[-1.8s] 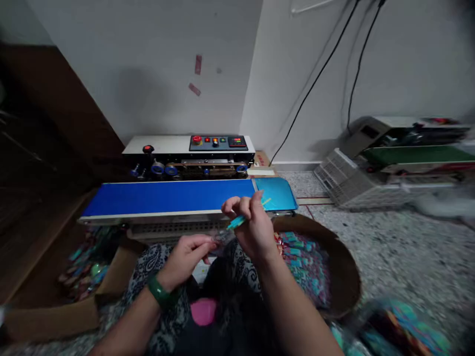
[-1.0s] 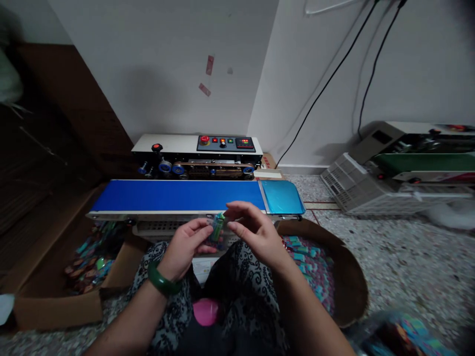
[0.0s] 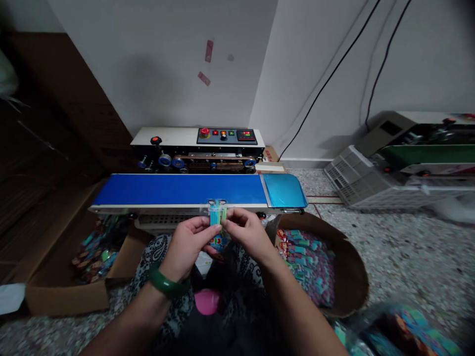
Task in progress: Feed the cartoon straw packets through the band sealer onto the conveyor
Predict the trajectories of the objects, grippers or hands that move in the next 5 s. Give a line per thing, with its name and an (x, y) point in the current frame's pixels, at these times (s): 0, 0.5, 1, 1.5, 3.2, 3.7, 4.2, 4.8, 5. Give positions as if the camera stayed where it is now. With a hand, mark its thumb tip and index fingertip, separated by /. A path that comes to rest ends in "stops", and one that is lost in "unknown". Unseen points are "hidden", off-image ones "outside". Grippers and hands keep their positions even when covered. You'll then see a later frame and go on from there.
clear cartoon straw packet: (217, 224) (218, 225) (219, 227) (221, 227) hidden hidden (264, 207) (228, 199) (221, 199)
cartoon straw packet: hidden hidden hidden hidden hidden (280, 261) (296, 238) (218, 211) (216, 205)
left hand: (222, 226)/(223, 221) (220, 226)/(221, 227) (221, 229)/(224, 232) (223, 230)/(223, 233) unknown
right hand: (221, 222)/(224, 225) (219, 222)/(223, 223) (216, 224)/(222, 225) (215, 222)/(219, 224) (308, 255)/(302, 256) (293, 258)/(291, 258) (322, 245)/(314, 239) (249, 188)/(243, 188) (238, 193)/(224, 190)

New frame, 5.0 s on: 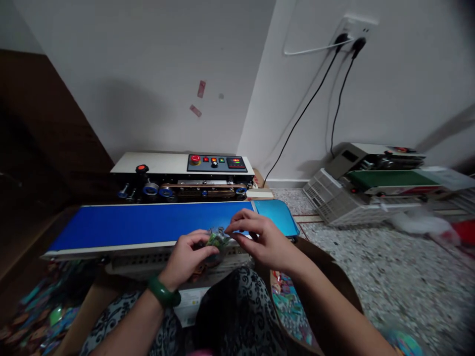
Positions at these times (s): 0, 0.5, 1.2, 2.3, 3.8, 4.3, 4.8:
clear cartoon straw packet: (217, 239) (212, 242) (207, 232) (209, 229) (226, 264) (229, 259) (231, 254)
cartoon straw packet: (213, 249) (214, 247) (203, 255) (238, 212) hidden hidden hidden
cartoon straw packet: hidden hidden hidden hidden hidden (275, 295) (289, 276)
green straw: hidden (218, 240) (263, 227) hidden hidden hidden hidden
left hand: (219, 248)/(219, 248) (217, 250)/(219, 252) (210, 232)/(214, 228) (213, 229)/(207, 224) (235, 263)/(229, 251) unknown
right hand: (238, 235)/(223, 233) (229, 238)/(218, 243) (262, 203)/(263, 210) (244, 202)/(246, 205) (308, 264)/(304, 263) (286, 300)/(283, 298) (305, 291)/(298, 278)

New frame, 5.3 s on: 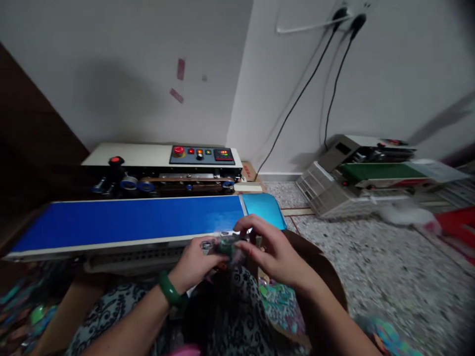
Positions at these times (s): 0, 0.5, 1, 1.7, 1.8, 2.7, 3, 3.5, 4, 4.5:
clear cartoon straw packet: (212, 246) (189, 243) (182, 241) (187, 242) (187, 241) (184, 237) (199, 237) (194, 231) (203, 236) (208, 234)
cartoon straw packet: (229, 247) (203, 237) (198, 235) (203, 241) (204, 242) (235, 218) (241, 199) (193, 206) stops
left hand: (228, 257)/(230, 251) (195, 243)/(203, 241) (193, 237)/(197, 240) (201, 246)/(201, 248) (203, 247)/(203, 247) (199, 227)/(198, 223) (204, 236)/(203, 231) (199, 230)/(200, 229) (204, 236)/(212, 227) (208, 237)/(216, 228)
right hand: (242, 246)/(232, 236) (212, 233)/(204, 239) (214, 234)/(199, 234) (207, 233)/(203, 236) (209, 231)/(206, 234) (231, 214)/(232, 214) (237, 200)/(239, 200) (238, 186)/(228, 192) (217, 216)/(211, 214) (216, 226)/(208, 227)

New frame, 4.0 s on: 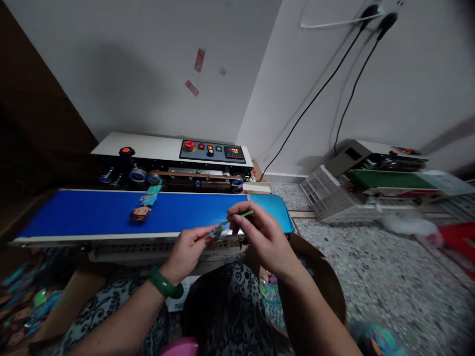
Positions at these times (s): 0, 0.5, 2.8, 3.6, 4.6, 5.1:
clear cartoon straw packet: (215, 234) (222, 233) hidden (210, 241) (199, 240) (200, 242)
cartoon straw packet: hidden hidden (291, 276) (220, 241) (208, 239) (209, 241)
left hand: (217, 234)/(223, 226) (220, 236)/(227, 227) (264, 270)/(259, 252) (219, 244)/(225, 237) (203, 242)/(208, 234) (205, 246)/(209, 236)
right hand: (236, 217)/(229, 214) (233, 227)/(225, 226) (304, 285)/(290, 273) (245, 242)/(235, 241) (219, 235)/(208, 234) (222, 230)/(214, 229)

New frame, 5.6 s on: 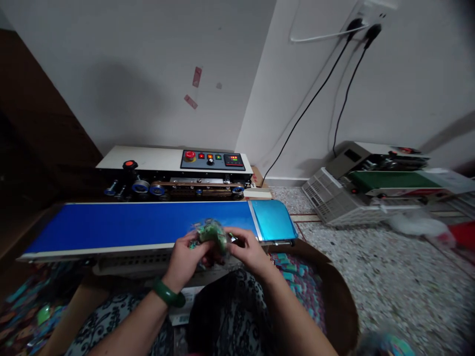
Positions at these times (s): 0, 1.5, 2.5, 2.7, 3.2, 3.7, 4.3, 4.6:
clear cartoon straw packet: (200, 237) (187, 226) (196, 235) (196, 235) (200, 232) (204, 237) (210, 235) (222, 236)
cartoon straw packet: (219, 240) (248, 219) (178, 213) (178, 213) (178, 213) hidden hidden hidden
cartoon straw packet: (212, 237) (204, 219) (248, 212) (251, 211) (217, 210) (217, 210) (217, 210) hidden
cartoon straw packet: (206, 237) (194, 227) (202, 233) (202, 234) (204, 233) (246, 215) (212, 215) (212, 215)
left hand: (214, 241)/(214, 240) (203, 225)/(202, 231) (210, 231)/(205, 227) (211, 232)/(206, 229) (213, 231)/(206, 227) (218, 238)/(212, 231) (217, 237)/(219, 234) (217, 240)/(223, 232)
right hand: (222, 244)/(215, 235) (253, 210)/(254, 209) (247, 207)/(248, 207) (249, 203)/(255, 206) (227, 209)/(227, 207) (248, 206)/(248, 208) (257, 190)/(243, 209) (243, 219)/(241, 225)

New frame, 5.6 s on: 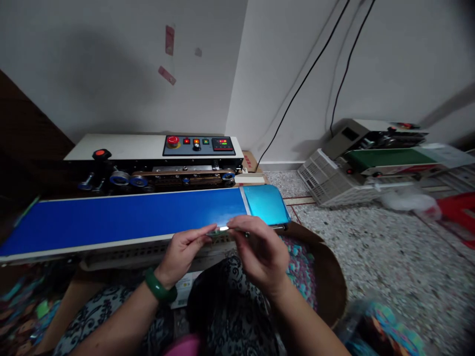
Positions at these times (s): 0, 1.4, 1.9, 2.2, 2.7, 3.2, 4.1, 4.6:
clear cartoon straw packet: (221, 231) hidden hidden hidden (245, 261) (204, 232) (195, 254) (216, 264)
cartoon straw packet: hidden (274, 282) (263, 280) (277, 267) (268, 252) (235, 219) (207, 200) hidden
right hand: (237, 236)/(232, 227) (286, 272)/(285, 274) (266, 273)/(268, 272) (284, 272)/(280, 265) (272, 257)/(264, 253) (236, 211)/(235, 206) (290, 196)/(286, 198) (267, 285)/(270, 282)

